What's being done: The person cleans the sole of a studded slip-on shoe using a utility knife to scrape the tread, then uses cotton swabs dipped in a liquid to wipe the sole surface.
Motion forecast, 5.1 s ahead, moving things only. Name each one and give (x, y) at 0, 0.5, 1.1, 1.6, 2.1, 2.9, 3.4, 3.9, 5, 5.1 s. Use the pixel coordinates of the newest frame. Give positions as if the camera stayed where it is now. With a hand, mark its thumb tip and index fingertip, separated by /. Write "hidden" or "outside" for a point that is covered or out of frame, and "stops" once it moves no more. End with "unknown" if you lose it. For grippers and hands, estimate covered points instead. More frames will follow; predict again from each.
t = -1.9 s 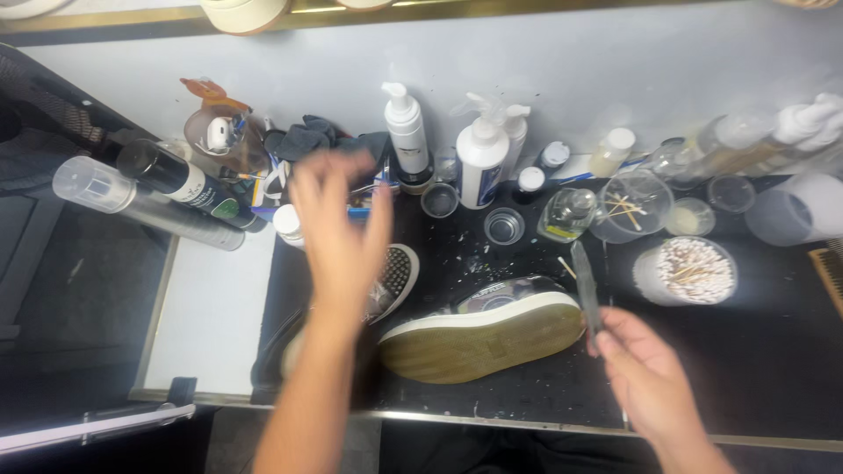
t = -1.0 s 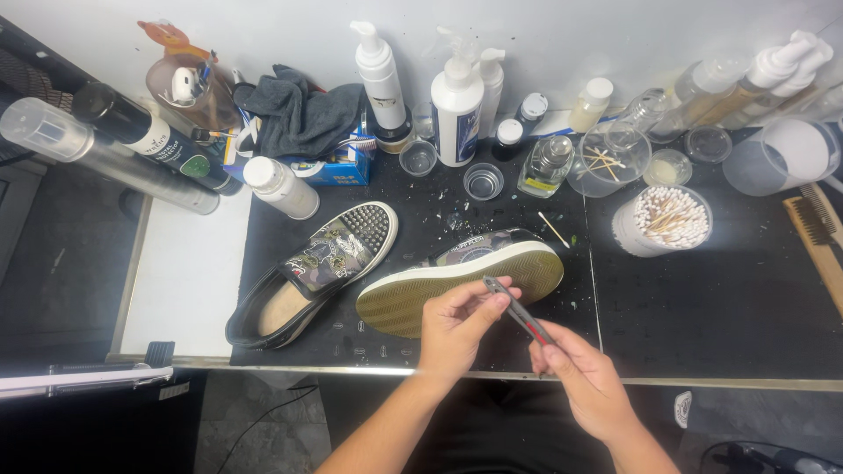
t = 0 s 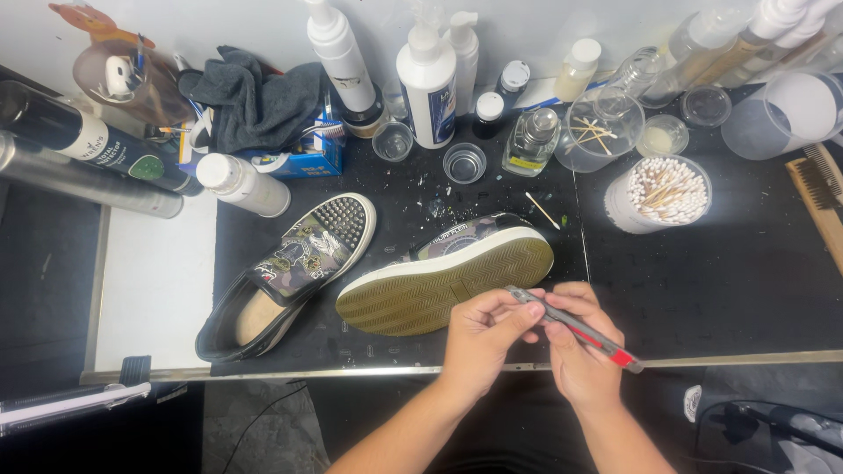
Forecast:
gray and red utility knife: (574, 328) (630, 279) (605, 255) (594, 273) (601, 267) (600, 231) (607, 230) (605, 239) (629, 239) (629, 238)
left hand: (532, 309)/(540, 304) (516, 310)/(494, 225) (509, 293)/(495, 212) (509, 293)/(495, 215) (509, 294)/(497, 214) (502, 305)/(498, 226) stops
right hand: (550, 325)/(549, 303) (586, 272)/(605, 256) (545, 242)/(551, 231) (535, 252)/(543, 239) (540, 254)/(549, 244) (542, 257)/(531, 240) (547, 251)/(539, 243) (550, 255)/(539, 248) (628, 241)/(600, 264) (642, 228)/(609, 268)

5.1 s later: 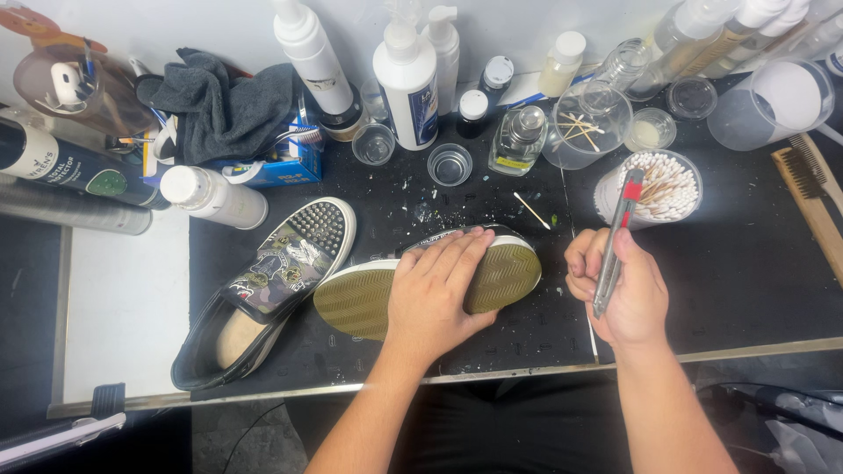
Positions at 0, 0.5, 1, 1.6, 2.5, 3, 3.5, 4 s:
gray and red utility knife: (616, 241) (603, 261) (617, 250) (623, 253) (596, 308) (594, 314) (590, 321) (587, 326)
right hand: (629, 230)/(597, 271) (616, 251)/(584, 281) (634, 234)/(598, 269) (553, 262)/(564, 238) (534, 278)/(534, 254) (534, 285)/(521, 255) (530, 289)/(518, 264) (524, 295)/(516, 270)

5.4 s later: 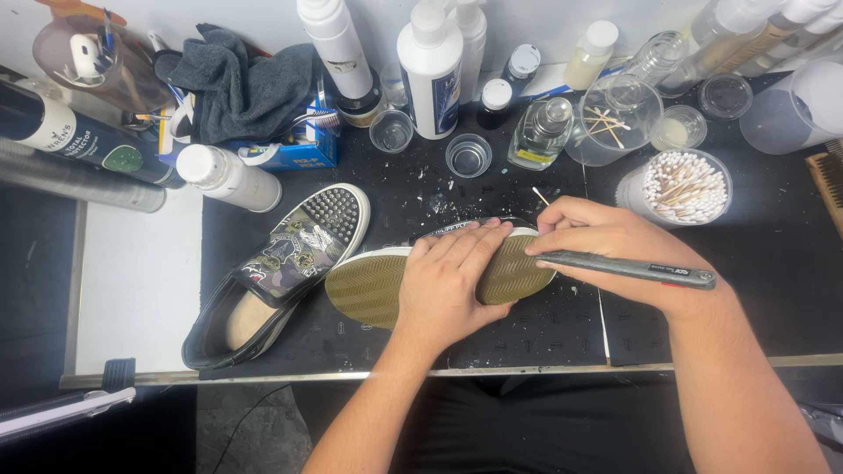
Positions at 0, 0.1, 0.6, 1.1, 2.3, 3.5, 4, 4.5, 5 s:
gray and red utility knife: (626, 269) (626, 268) (626, 267) (617, 323) (589, 334) (597, 324) (603, 319) (598, 321) (608, 296)
right hand: (546, 272)/(528, 250) (548, 270)/(527, 247) (547, 271)/(528, 252) (545, 290)/(536, 267) (523, 294)/(522, 271) (527, 289)/(522, 267) (530, 284)/(527, 264) (534, 302)/(515, 280) (536, 296)/(523, 275)

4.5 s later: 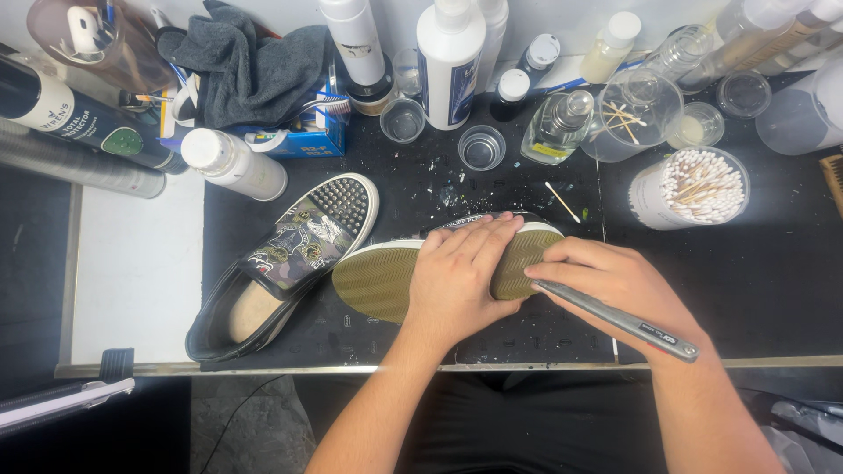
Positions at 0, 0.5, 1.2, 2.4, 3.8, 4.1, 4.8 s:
gray and red utility knife: (615, 317) (627, 293) (593, 339) (631, 304) (628, 284) (619, 284) (632, 290)
left hand: (518, 300)/(519, 219) (519, 300)/(518, 220) (523, 300)/(506, 209) (498, 299)/(474, 217) stops
right hand: (548, 297)/(530, 274) (552, 291)/(538, 269) (532, 296)/(529, 276) (551, 277)/(547, 254) (547, 279)/(533, 259) (546, 281)/(530, 259) (550, 289)/(537, 267)

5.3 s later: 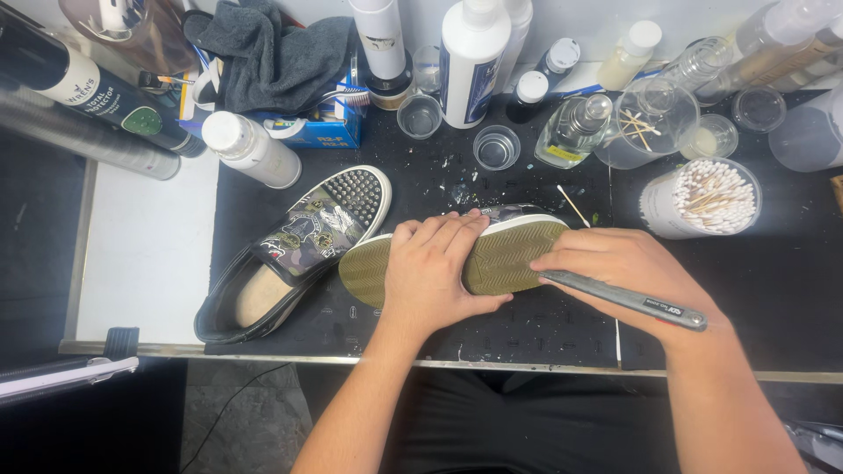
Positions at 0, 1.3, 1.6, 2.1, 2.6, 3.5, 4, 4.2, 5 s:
gray and red utility knife: (622, 296) (602, 300) (609, 291) (603, 278) (605, 277) (594, 308) (562, 313) (555, 322) (556, 318)
right hand: (552, 287)/(538, 265) (537, 290)/(522, 271) (537, 286)/(526, 268) (540, 283)/(528, 267) (543, 282)/(532, 266) (529, 289)/(516, 268) (496, 289)/(493, 266) stops

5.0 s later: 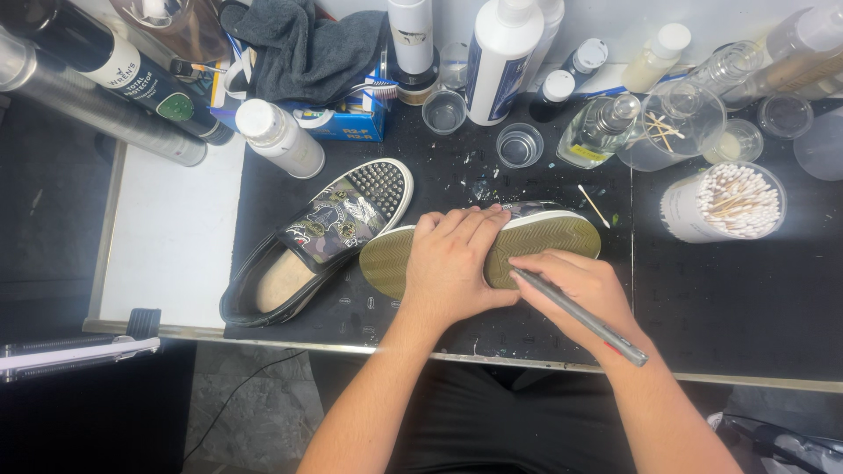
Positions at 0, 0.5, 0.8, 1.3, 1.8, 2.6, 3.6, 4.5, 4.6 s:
gray and red utility knife: (578, 315) (581, 293) (594, 287) (591, 285) (589, 284) (670, 339) (670, 330) (661, 334) (668, 329)
left hand: (515, 291)/(505, 212) (524, 294)/(505, 212) (525, 295)/(504, 214) (525, 294)/(507, 212) (526, 295)/(507, 214) (528, 261)/(510, 209) (526, 282)/(543, 267) (567, 340)/(567, 332) (551, 335)/(550, 332)
right hand: (517, 281)/(513, 261) (528, 293)/(514, 268) (532, 286)/(514, 265) (533, 285)/(515, 264) (533, 285)/(519, 267) (587, 318)/(583, 300) (618, 316)/(617, 303) (603, 341)/(606, 324) (611, 331)/(623, 315)

